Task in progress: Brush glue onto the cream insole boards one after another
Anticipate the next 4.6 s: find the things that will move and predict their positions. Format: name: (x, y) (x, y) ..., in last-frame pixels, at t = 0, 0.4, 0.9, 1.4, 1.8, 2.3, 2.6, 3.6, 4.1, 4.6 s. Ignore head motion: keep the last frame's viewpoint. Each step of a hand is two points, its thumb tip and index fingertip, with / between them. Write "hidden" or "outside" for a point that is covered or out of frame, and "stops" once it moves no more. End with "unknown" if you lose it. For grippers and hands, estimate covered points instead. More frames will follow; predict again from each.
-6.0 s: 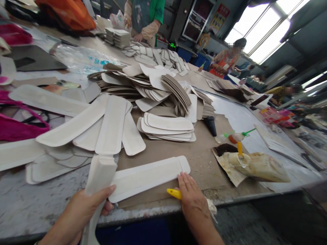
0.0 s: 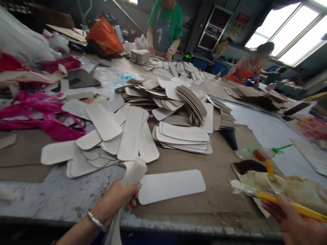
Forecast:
yellow-handled glue brush: hidden (176, 185) (178, 186) (213, 185) (225, 188) (158, 193) (154, 205) (157, 206) (229, 215) (200, 201)
bundle of white fabric strips: (125, 194) (122, 198) (122, 198) (125, 190) (125, 191) (121, 201) (118, 209) (120, 211) (106, 215) (118, 203)
white fabric strip: hidden hidden hidden hidden hidden hidden hidden (134, 186) (198, 200) (184, 218)
left hand: (145, 183)/(138, 195) (141, 184)/(138, 193) (140, 185)/(138, 193) (142, 183)/(138, 194) (141, 181)/(136, 193) (142, 205)/(140, 207) (142, 208)/(138, 220) (145, 198)/(147, 199) (130, 195)/(129, 201) (135, 189)/(130, 200)

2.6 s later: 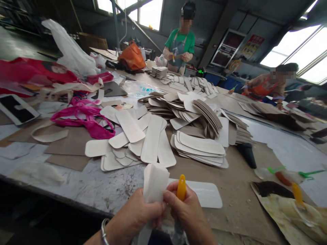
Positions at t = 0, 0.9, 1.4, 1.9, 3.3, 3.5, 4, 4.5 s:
yellow-handled glue brush: (180, 204) (183, 206) (254, 228) (222, 210) (177, 186) (212, 197) (227, 201) (231, 198)
bundle of white fabric strips: (151, 201) (153, 203) (137, 207) (143, 199) (144, 197) (146, 194) (150, 189) (150, 190)
white fabric strip: hidden (165, 183) (220, 208) (208, 222) (188, 199) (188, 195) (185, 192) (187, 192)
left hand: (173, 203)/(168, 214) (175, 194)/(173, 198) (157, 192)/(153, 199) (158, 190)/(154, 199) (160, 188)/(155, 196) (161, 187)/(155, 199) (163, 187)/(156, 201) (162, 187)/(155, 206)
right hand: (165, 189)/(168, 195) (168, 187)/(167, 192) (240, 203)/(244, 204) (203, 207)/(207, 217) (176, 189)/(177, 192) (205, 197)/(206, 202) (212, 192)/(214, 196) (224, 193)/(225, 197)

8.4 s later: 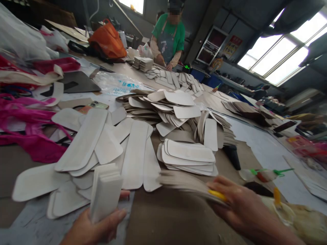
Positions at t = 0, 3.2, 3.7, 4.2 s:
yellow-handled glue brush: (219, 196) hidden outside (189, 242)
bundle of white fabric strips: (105, 201) (132, 208) outside (122, 239)
stack of cream insole boards: (192, 185) (187, 240) stops
left hand: (127, 206)/(125, 194) (147, 216)/(143, 207) (151, 239)/(140, 242) (149, 240)/(140, 243)

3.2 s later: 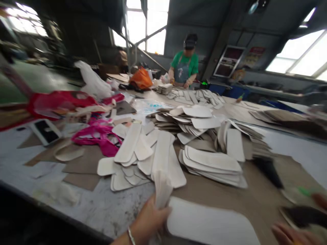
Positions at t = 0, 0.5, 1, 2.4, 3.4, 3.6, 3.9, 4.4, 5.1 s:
yellow-handled glue brush: hidden (213, 229) (209, 227) outside outside (226, 244) outside outside (209, 239)
bundle of white fabric strips: (160, 197) (155, 220) (155, 213) hidden (158, 211) (158, 209) (160, 208) (154, 220) (160, 227)
left hand: (173, 206)/(169, 201) (177, 218)/(168, 223) (175, 218)/(168, 222) unknown

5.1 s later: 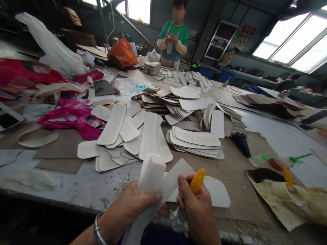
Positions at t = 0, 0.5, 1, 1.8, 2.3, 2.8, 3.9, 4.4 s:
yellow-handled glue brush: (189, 196) (235, 218) (197, 194) (177, 181) (203, 190) (232, 200) (235, 195) (241, 208)
bundle of white fabric strips: (146, 194) (155, 206) (140, 195) (146, 183) hidden hidden (146, 181) hidden
cream insole board: (202, 192) (202, 192) (202, 192) (202, 192) (202, 192) (202, 192) (202, 192) (186, 190)
white fabric strip: (163, 191) (219, 202) (194, 211) (188, 198) (187, 196) (185, 194) (187, 190) (186, 193)
left hand: (167, 194)/(167, 195) (174, 208)/(169, 212) (160, 183)/(153, 180) (164, 181)/(158, 184) unknown
right hand: (177, 177)/(180, 185) (228, 193)/(225, 198) (184, 197)/(196, 208) (170, 184)/(174, 188) unknown

